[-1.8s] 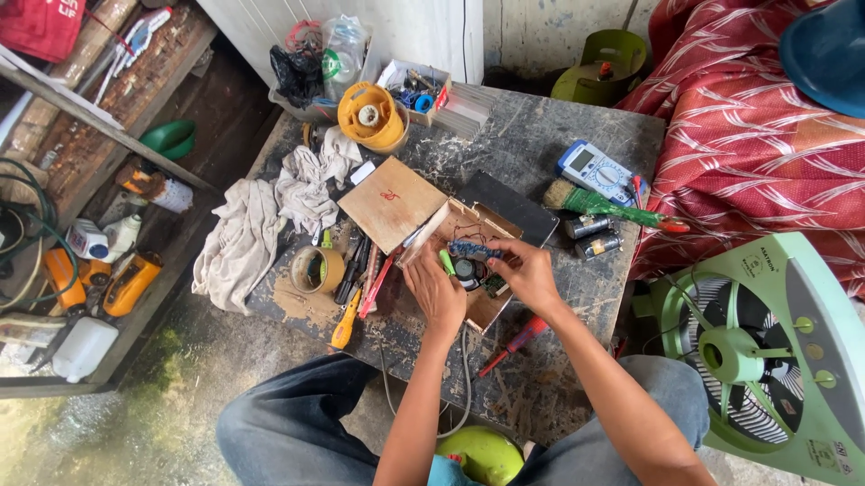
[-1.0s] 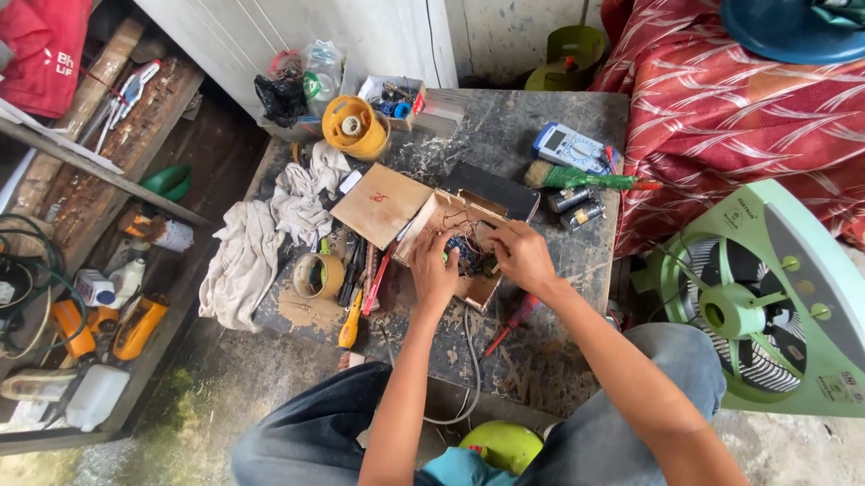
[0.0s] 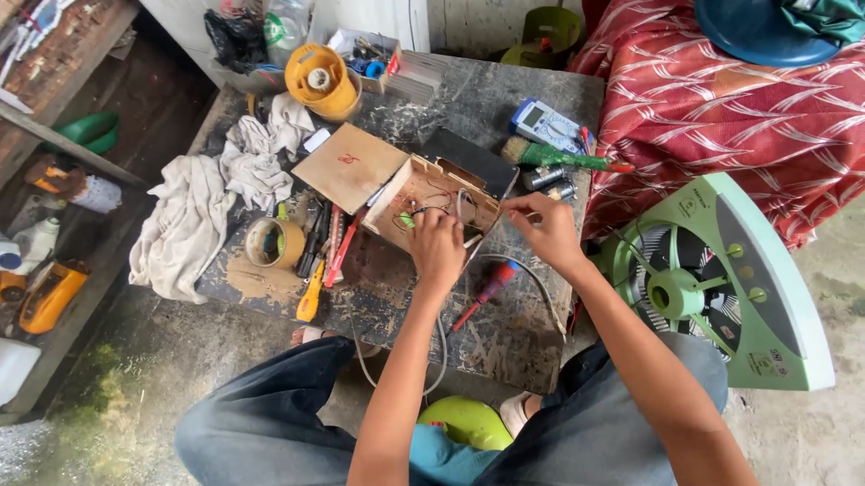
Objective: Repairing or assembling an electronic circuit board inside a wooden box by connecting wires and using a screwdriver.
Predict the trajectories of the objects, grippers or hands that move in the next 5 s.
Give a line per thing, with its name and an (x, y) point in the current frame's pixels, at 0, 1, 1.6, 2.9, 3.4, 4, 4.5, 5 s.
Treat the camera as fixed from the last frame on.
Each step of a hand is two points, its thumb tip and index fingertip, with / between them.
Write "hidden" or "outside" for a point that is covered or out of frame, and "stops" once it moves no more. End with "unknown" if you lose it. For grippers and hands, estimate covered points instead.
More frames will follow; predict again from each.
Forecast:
green circuit board with white display: (462, 238) (456, 236) (446, 239) stops
left hand: (459, 228)/(453, 228) (442, 234)/(436, 230) (436, 249)/(426, 233) (427, 252)/(422, 237) (432, 251)/(428, 238) (431, 252)/(430, 246) (422, 243)/(427, 240) (430, 243)/(428, 237)
right hand: (511, 214)/(503, 204) (472, 235)/(469, 226) (467, 242)/(460, 228) (468, 236)/(461, 218) (456, 236)/(455, 216) stops

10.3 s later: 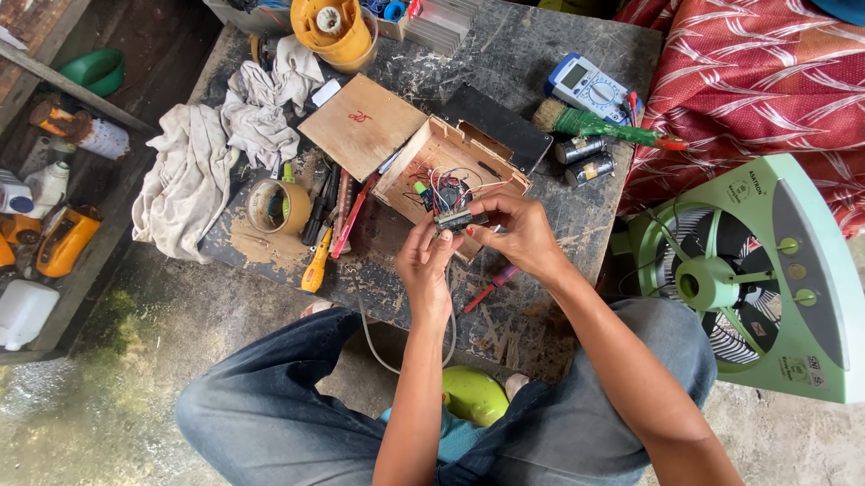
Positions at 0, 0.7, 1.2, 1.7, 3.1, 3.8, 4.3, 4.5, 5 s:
green circuit board with white display: (456, 219) (452, 219) (453, 221) (453, 221) (464, 231) (464, 237) stops
thin grey-white wire: hidden (451, 157) (451, 157) (451, 157) (442, 176) (424, 208) stops
left hand: (453, 232)/(436, 209) (434, 232)/(426, 206) (437, 234)/(427, 211) (437, 235)/(427, 210) (430, 236)/(432, 221) (442, 228)/(445, 221) (438, 229)/(443, 223) (438, 229)/(442, 222) (456, 227)/(453, 220)
right hand: (466, 230)/(467, 209) (476, 225)/(475, 200) (478, 227)/(476, 198) (477, 224)/(475, 197) (482, 219)/(481, 200) (484, 223)/(477, 208) (484, 225)/(475, 210) (482, 223)/(473, 208) (481, 230)/(471, 212)

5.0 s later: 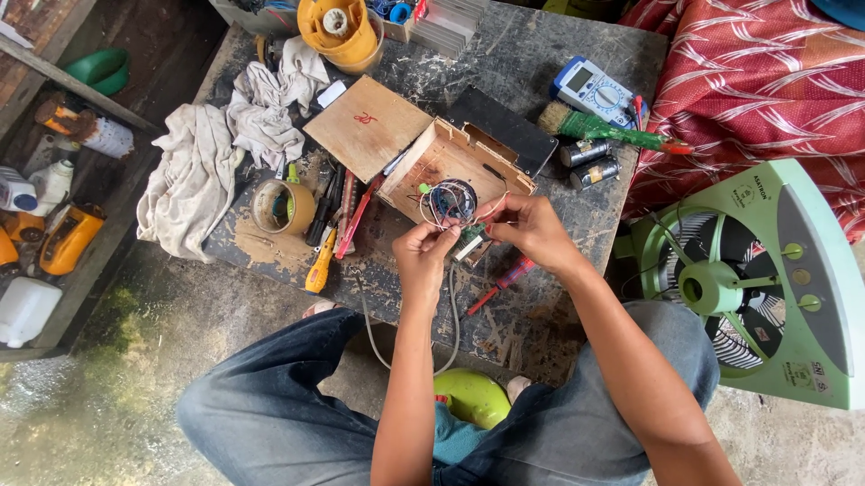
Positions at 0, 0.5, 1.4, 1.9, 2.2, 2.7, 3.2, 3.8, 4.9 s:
green circuit board with white display: (469, 242) (478, 251) (478, 250) (469, 248) (462, 248) (463, 253) (463, 258) (459, 251) (447, 251)
thin grey-white wire: (432, 209) (457, 206) (456, 207) (462, 202) (475, 210) (506, 201) (522, 197) (469, 185) (466, 200)
left hand: (461, 230)/(458, 222) (469, 243)/(470, 236) (464, 250)/(469, 233) (455, 244)/(464, 229) (450, 242)/(459, 232) (454, 246)/(454, 234) (460, 244)/(461, 238) (448, 240)/(449, 235) (437, 243)/(439, 232)
right hand: (486, 233)/(476, 215) (474, 220)/(481, 220) (479, 230)/(479, 212) (483, 230)/(482, 221) (501, 223)/(499, 216) (556, 159)/(549, 162) (574, 150)/(571, 145) (567, 161)/(573, 141) (597, 146)/(581, 154)

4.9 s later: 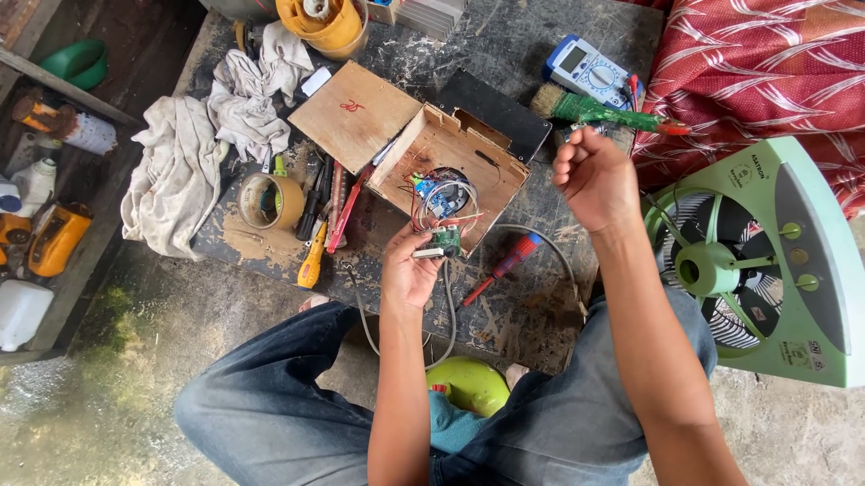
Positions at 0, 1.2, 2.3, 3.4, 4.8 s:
green circuit board with white display: (439, 242) (471, 259) (465, 258) (490, 199) (490, 199)
blue circuit board with green knob: (431, 190) (431, 190) (431, 190) (440, 196) (453, 211)
thin grey-white wire: (457, 189) (495, 193) (507, 191) (508, 167) (493, 157)
left hand: (429, 234)/(431, 222) (473, 241)/(480, 236) (466, 240)/(473, 232) (427, 199)/(410, 171) (451, 183)/(455, 175)
right hand: (590, 129)/(574, 138) (510, 159)/(515, 178) (568, 131)/(560, 138) (552, 144)/(535, 143) (478, 206)/(475, 203)

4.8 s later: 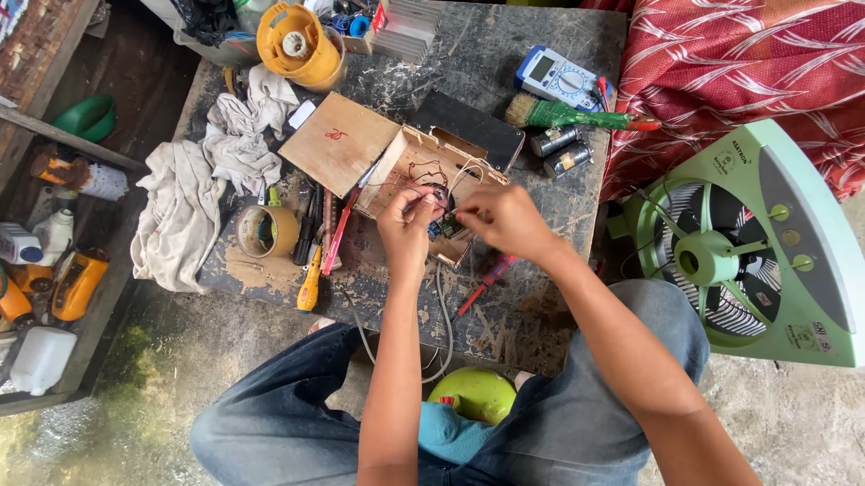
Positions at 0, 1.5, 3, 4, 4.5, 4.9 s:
blue circuit board with green knob: (432, 224) (408, 204) (418, 214) stops
thin grey-white wire: (468, 169) (455, 169) (463, 166) (453, 195) stops
left hand: (430, 197)/(433, 190) (438, 213)/(440, 209) (395, 203)/(397, 206) (334, 232)/(335, 227) (337, 224)/(336, 217) (420, 216)/(417, 204)
right hand: (458, 216)/(455, 214) (459, 193)/(454, 190) (489, 176)/(487, 178) (557, 134)/(557, 143) (518, 138)/(519, 131) (475, 182)/(471, 179)

